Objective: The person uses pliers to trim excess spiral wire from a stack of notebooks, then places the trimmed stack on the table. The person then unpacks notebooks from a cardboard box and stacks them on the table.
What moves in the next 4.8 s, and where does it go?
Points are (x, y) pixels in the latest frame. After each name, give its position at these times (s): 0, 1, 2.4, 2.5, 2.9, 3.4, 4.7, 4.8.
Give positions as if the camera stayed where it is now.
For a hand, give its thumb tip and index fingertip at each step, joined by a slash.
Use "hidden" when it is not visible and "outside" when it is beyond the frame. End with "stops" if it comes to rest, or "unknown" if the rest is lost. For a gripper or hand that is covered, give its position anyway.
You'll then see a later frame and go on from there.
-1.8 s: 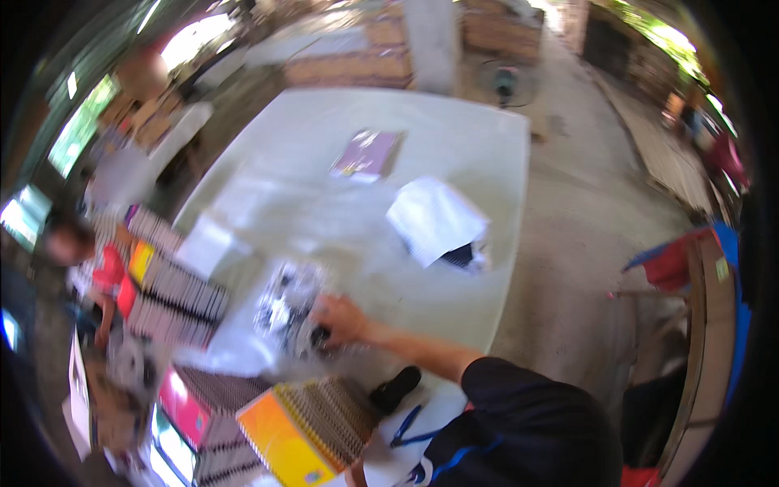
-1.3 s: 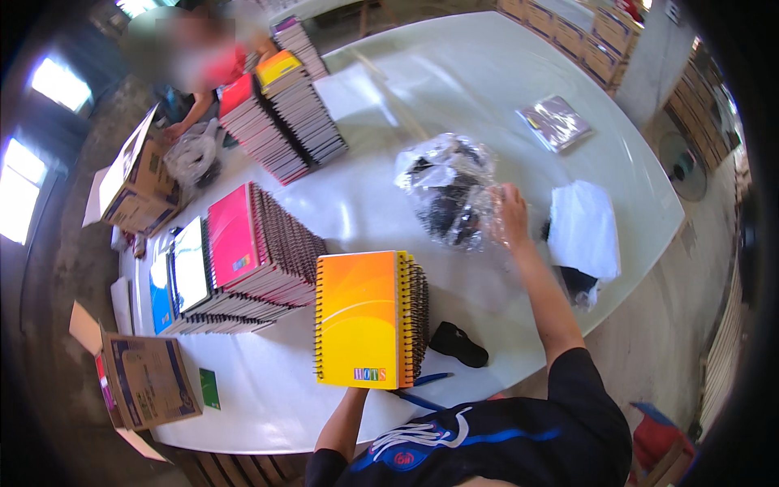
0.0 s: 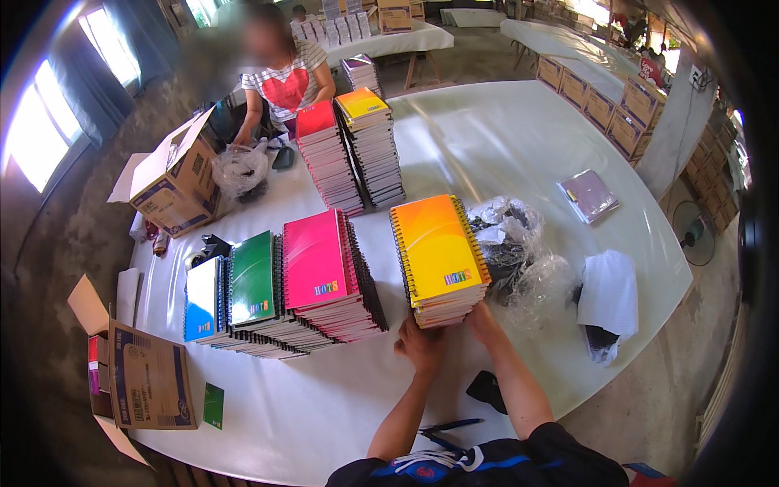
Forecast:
stack of yellow spiral notebooks: (438, 256) (388, 253) (368, 270) stops
left hand: (446, 325)/(415, 312) (428, 368)/(403, 347) unknown
right hand: (470, 288)/(454, 283) (426, 277)/(413, 274) (288, 440)/(272, 429) (283, 443)/(265, 433) (197, 418)/(182, 408) (112, 443)/(92, 431) (103, 318)/(77, 309) (113, 316)/(87, 301)

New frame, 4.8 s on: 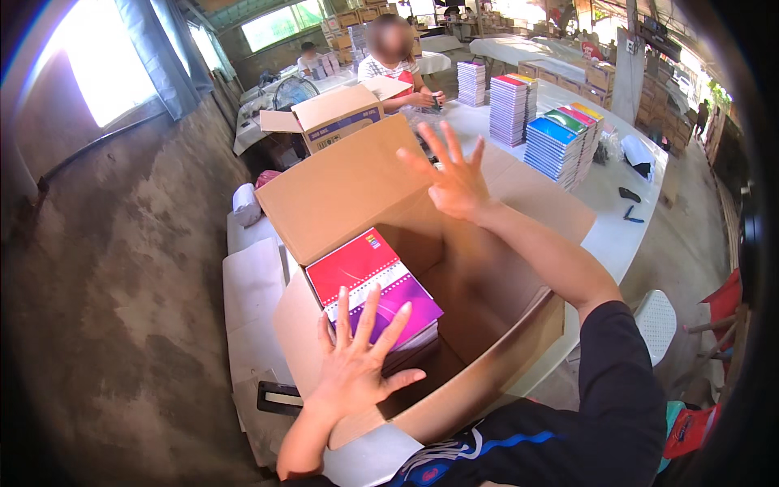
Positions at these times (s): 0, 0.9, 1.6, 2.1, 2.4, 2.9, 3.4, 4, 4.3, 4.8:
left hand: (421, 378)/(403, 311) (412, 370)/(419, 321) (440, 340)/(459, 298) (428, 335)/(446, 288) (413, 335)/(441, 296) (450, 347)/(467, 297) (436, 336)/(450, 304) (434, 339)/(449, 308) (466, 314)/(479, 275) (388, 328)/(326, 262)
right hand: (429, 181)/(401, 147) (446, 205)/(443, 168) (450, 205)/(445, 171) (453, 205)/(446, 169) (452, 206)/(445, 170) (451, 206)/(444, 171) (451, 207)/(443, 172) (449, 207)/(442, 174) (450, 201)/(443, 169) (410, 215)/(417, 252)

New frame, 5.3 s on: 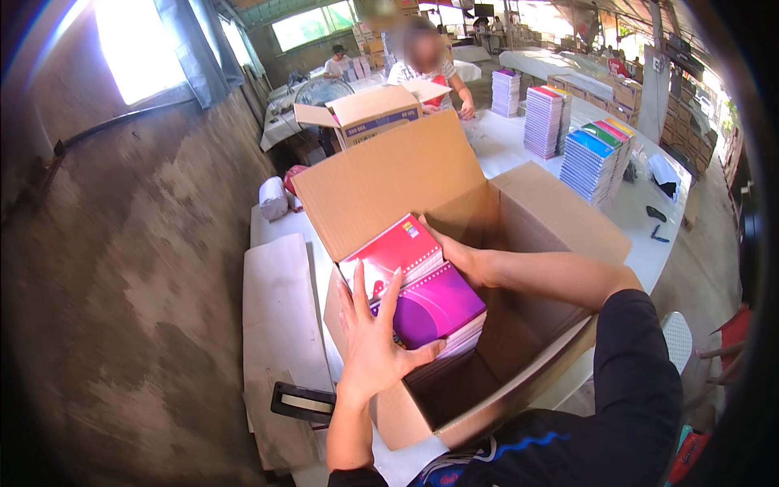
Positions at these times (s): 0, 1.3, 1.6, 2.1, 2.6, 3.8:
stack of red notebooks: (391, 256) (396, 257) (396, 262) (398, 267) (431, 217) (632, 248)
left hand: (441, 348)/(399, 274) (433, 368)/(421, 312) (434, 366)/(425, 313) (438, 364)/(431, 310) (432, 361)/(426, 307) (445, 367)/(377, 285)
right hand: (421, 213)/(386, 261) (422, 212)/(389, 249) (416, 229)/(396, 250) (419, 241)/(400, 260) (465, 183)/(436, 207) (650, 244)/(638, 249)

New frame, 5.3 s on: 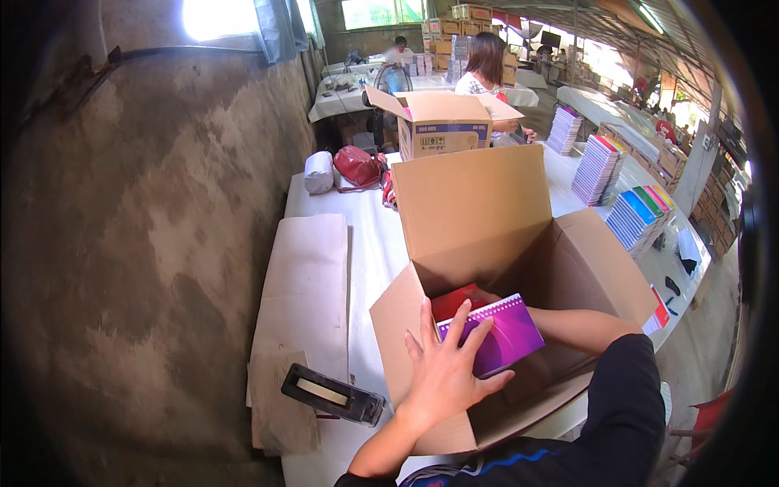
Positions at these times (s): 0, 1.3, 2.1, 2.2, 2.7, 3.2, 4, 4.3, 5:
stack of red notebooks: (460, 302) (467, 280) (706, 282) (709, 289) (693, 302) (678, 308) (675, 317) (680, 314) (640, 386)
loose white notebook pages: hidden hidden (502, 312) (502, 312) (502, 312) (502, 312) (497, 311) (637, 249) hidden
left hand: (508, 376)/(492, 319) (486, 377)/(484, 324) (483, 381)/(471, 325) (491, 386)/(467, 324) (525, 294)/(527, 266) (452, 314)/(451, 315) (448, 315)/(444, 314) (526, 258)/(526, 266) (640, 370)/(640, 374)
right hand: (469, 288)/(448, 315) (481, 281)/(475, 281) (716, 298)/(701, 277) (717, 308)/(706, 287) (702, 322)/(690, 302) (692, 333)/(683, 314) (690, 342)/(682, 321) (691, 343)/(685, 323) (679, 393)/(671, 373)

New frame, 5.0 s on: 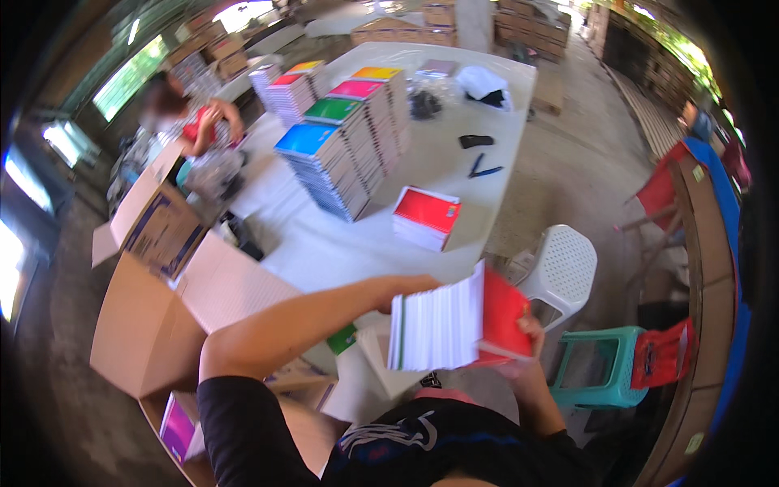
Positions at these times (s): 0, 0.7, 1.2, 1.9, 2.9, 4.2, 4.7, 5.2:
stack of red notebooks: (463, 321) (450, 373) (468, 320) (447, 171) (419, 188) stops
left hand: (431, 321)/(443, 317) (488, 304)/(467, 335) (436, 179)/(430, 179) (369, 185)/(376, 187) (486, 160)/(474, 149) (206, 474)/(164, 446) outside/(185, 454) outside/(202, 451)
right hand: (527, 318)/(493, 297) (498, 359)/(471, 347) (524, 320)/(499, 297) (504, 155)/(482, 148) (470, 169)/(460, 168) (476, 149)/(484, 147) (196, 355)/(203, 349) (225, 353)/(247, 360)

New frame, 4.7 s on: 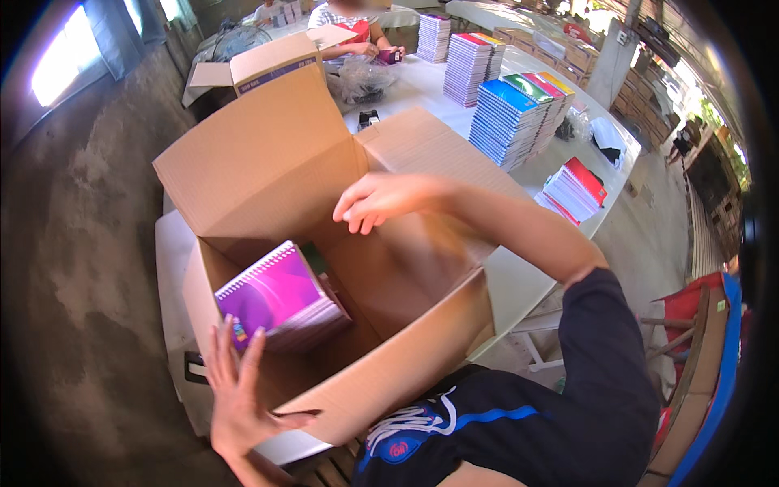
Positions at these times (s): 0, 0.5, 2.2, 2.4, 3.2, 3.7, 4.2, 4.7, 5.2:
stack of green notebooks: (314, 259) (314, 259) (296, 283) (297, 282) (286, 271) (427, 119) (630, 186) (610, 164) (633, 179)
left hand: (315, 420)/(260, 334) (314, 412)/(298, 336) (296, 398)/(306, 360) (294, 396)/(305, 359) (307, 401)/(305, 362) (314, 412)/(304, 354) (299, 421)/(266, 355) (556, 402)/(583, 356) (544, 256)/(525, 253)
right hand: (351, 215)/(346, 215) (323, 241)/(332, 260) (302, 268)/(308, 284) (305, 272)/(310, 285) (296, 265)/(299, 269) (474, 100)/(448, 115) (661, 206)/(640, 186) (631, 162)/(610, 158) (650, 182)/(634, 178)

